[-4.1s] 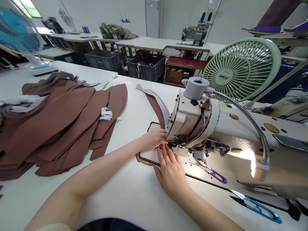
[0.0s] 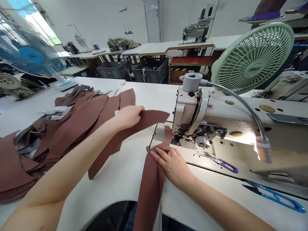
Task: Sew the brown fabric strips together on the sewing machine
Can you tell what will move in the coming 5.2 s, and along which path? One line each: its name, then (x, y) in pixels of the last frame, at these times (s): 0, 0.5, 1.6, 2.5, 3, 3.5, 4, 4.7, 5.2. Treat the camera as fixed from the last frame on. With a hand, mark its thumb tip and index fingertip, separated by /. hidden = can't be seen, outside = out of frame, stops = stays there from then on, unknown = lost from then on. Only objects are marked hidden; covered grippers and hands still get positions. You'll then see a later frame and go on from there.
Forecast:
brown fabric strip with grey edging: (152, 189) (158, 193) (167, 195) (169, 195) (169, 194) (167, 192) (163, 187) (160, 184) (157, 182)
curved brown panel with grey backing: (123, 133) (136, 131) (141, 132) (144, 131) (144, 130) (143, 132) (147, 131) (152, 135) (150, 139)
left hand: (135, 115)/(142, 115) (162, 146)/(162, 150) (165, 150)/(174, 148) (168, 148)/(176, 148) (168, 151)/(173, 152) (169, 147)/(170, 151) (171, 148)/(172, 153) stops
right hand: (166, 162)/(152, 152) (168, 170)/(155, 161) (177, 180)/(161, 171) (177, 176)/(164, 167) (175, 177)/(164, 165) (175, 180)/(166, 159) (166, 182)/(167, 156) (168, 175)/(166, 159) (169, 174)/(166, 160)

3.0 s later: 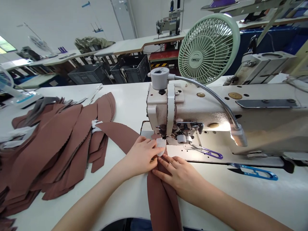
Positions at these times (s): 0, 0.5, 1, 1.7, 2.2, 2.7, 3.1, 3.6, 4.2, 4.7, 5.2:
brown fabric strip with grey edging: (162, 200) (160, 199) (155, 195) (151, 193) (147, 191) (146, 191) (144, 192) (144, 186) (152, 179) (154, 174) (157, 170)
curved brown panel with grey backing: (125, 138) (125, 140) (129, 139) (134, 142) (134, 147) (133, 154) (129, 161) (156, 140) (153, 137) (148, 133) (147, 132)
left hand: (155, 154)/(161, 154) (156, 149)/(157, 153) (157, 151)/(160, 156) (158, 152)/(158, 157) (159, 151)/(159, 156) (158, 151)/(159, 156) (159, 154)/(159, 162) (159, 150)/(159, 155) (159, 150)/(160, 155) (158, 148)/(159, 152) (158, 147)/(160, 152)
right hand: (167, 180)/(153, 170) (167, 183)/(155, 163) (159, 187)/(156, 159) (160, 179)/(155, 162) (160, 178)/(155, 164) (160, 180)/(154, 168) (160, 178)/(156, 167) (162, 166)/(158, 162) (165, 165)/(160, 163) (165, 166)/(159, 160) (168, 168)/(158, 155)

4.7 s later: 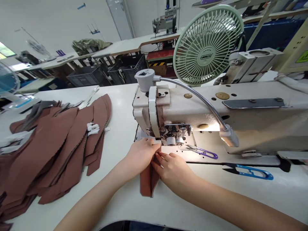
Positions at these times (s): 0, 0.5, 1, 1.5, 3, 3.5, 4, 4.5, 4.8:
brown fabric strip with grey edging: (149, 176) (151, 172) (151, 169) (150, 164) (134, 103) (138, 104) (139, 105) (139, 107) (131, 139)
curved brown panel with grey backing: (142, 135) (142, 133) (141, 131) (140, 127) (136, 115) (138, 115) (138, 115) (136, 117) (123, 145)
left hand: (152, 150)/(153, 154) (152, 149)/(154, 153) (151, 148)/(154, 152) (152, 149)/(155, 152) (153, 142)/(151, 149) (150, 136)/(152, 145) (153, 136)/(157, 142) (152, 137)/(157, 142) (124, 173)/(126, 179)
right hand: (160, 167)/(155, 162) (163, 169)/(153, 156) (160, 171)/(152, 159) (159, 160)/(155, 156) (157, 159)/(151, 150) (151, 158)/(151, 145) (152, 159)/(150, 147) (150, 165)/(144, 160) (151, 172)/(143, 168)

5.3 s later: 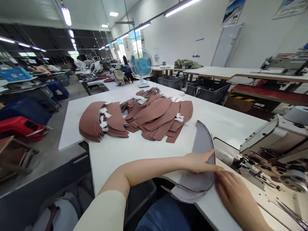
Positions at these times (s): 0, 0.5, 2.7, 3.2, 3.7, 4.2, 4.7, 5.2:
brown fabric strip with grey edging: (205, 187) (175, 174) hidden hidden hidden hidden hidden hidden
curved brown panel with grey backing: (201, 151) (170, 156) hidden hidden hidden hidden hidden hidden
long brown fabric strip: hidden hidden (182, 140) (196, 173) (194, 181) (206, 186) stops
narrow grey fabric strip: hidden hidden hidden (203, 129) (214, 153) (186, 154) (190, 152) (191, 151)
left hand: (222, 175)/(214, 150) (173, 176)/(173, 155) unknown
right hand: (216, 182)/(209, 172) (175, 195)/(164, 184) (190, 144)/(180, 137) (201, 183)/(195, 170) (214, 185)/(206, 172) (213, 188)/(210, 176) (214, 187)/(209, 176) (215, 189)/(211, 174)

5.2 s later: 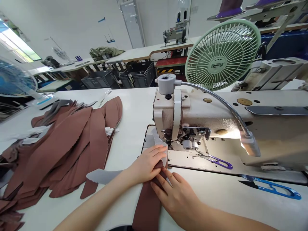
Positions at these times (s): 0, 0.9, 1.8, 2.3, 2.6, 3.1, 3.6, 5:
long brown fabric strip: (148, 204) (148, 202) (146, 198) (145, 202) (144, 206) (143, 206) (146, 196) (145, 192)
narrow grey fabric strip: (120, 175) (125, 168) (133, 159) (130, 174) (124, 179) (166, 147) (135, 165) (166, 147)
left hand: (157, 164)/(167, 159) (162, 163)/(169, 159) (163, 148)/(165, 151) (162, 156)/(164, 159) (164, 162)/(166, 160) (162, 165)/(167, 159) (163, 157)/(166, 154) (159, 158)/(163, 159)
right hand: (159, 195)/(152, 180) (159, 197)/(154, 178) (158, 194)/(151, 179) (159, 192)/(154, 177) (162, 190)/(157, 179) (162, 189)/(157, 179) (164, 187)/(157, 175) (155, 189)/(150, 184)

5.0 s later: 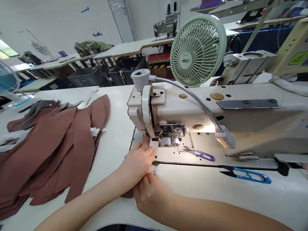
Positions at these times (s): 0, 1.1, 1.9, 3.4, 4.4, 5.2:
long brown fabric strip: (131, 191) (145, 140) (145, 160) (139, 114) (137, 109) (120, 190)
narrow grey fabric strip: (154, 145) (154, 144) (139, 133) (138, 104) (138, 102) (126, 214)
left hand: (146, 157)/(150, 157) (147, 158)/(150, 160) (149, 150)/(153, 153) (151, 139)/(154, 143) (152, 122)/(152, 120) outside
right hand: (141, 187)/(137, 183) (146, 182)/(144, 171) (150, 176)/(145, 163) (143, 167)/(147, 149) (143, 169)/(134, 161) (132, 154)/(126, 159)

